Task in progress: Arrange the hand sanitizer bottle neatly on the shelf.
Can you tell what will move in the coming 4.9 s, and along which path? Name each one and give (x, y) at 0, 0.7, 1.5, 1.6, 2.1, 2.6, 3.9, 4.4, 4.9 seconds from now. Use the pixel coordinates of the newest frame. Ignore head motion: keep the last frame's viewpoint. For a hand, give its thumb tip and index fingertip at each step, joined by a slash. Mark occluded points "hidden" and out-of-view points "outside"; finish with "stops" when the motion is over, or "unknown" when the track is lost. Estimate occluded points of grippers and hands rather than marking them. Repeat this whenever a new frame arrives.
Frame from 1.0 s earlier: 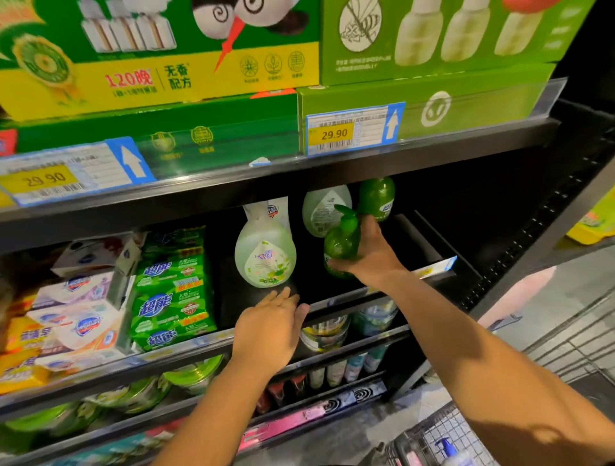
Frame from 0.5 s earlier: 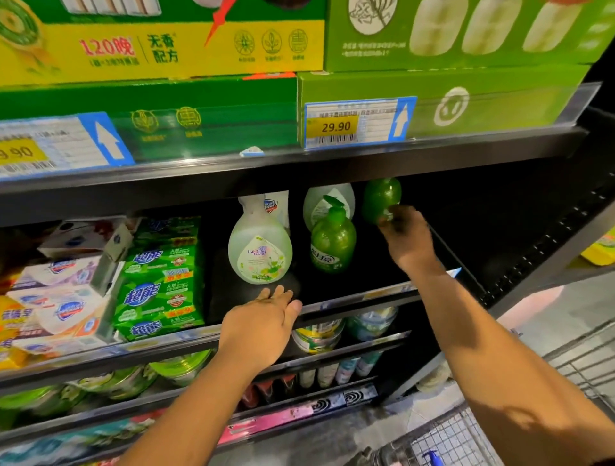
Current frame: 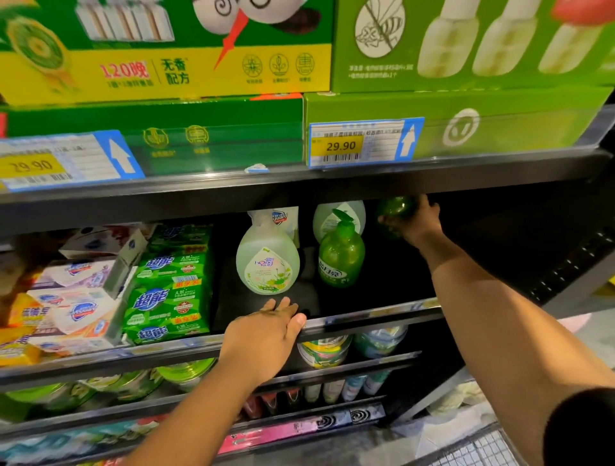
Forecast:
dark green pump bottle: (396, 212) (376, 316) (275, 307) (310, 313) (386, 279) (408, 235) (406, 215) stops
pale translucent sanitizer bottle: (268, 258) (268, 258) (268, 258) (268, 258) (268, 258) (268, 258) (269, 257) (307, 252) (350, 225)
pale translucent sanitizer bottle: (338, 216) (338, 216) (338, 216) (338, 216) (338, 216) (338, 216) (336, 223) (380, 269) (369, 266)
left hand: (301, 313)/(300, 297) (334, 314)/(340, 292) (238, 259)/(287, 275) (256, 252)/(301, 279) (309, 299)/(312, 296) (307, 308)/(309, 306) (274, 268)/(250, 252) (311, 261)/(292, 241) (335, 252)/(329, 229)
right hand: (379, 218)/(412, 194) (374, 312)/(376, 287) (292, 297)/(307, 269) (302, 287)/(317, 282) (361, 305)/(404, 243) (390, 251)/(421, 225) (325, 226)/(353, 202) (387, 281)/(394, 244) (373, 275)/(386, 232)

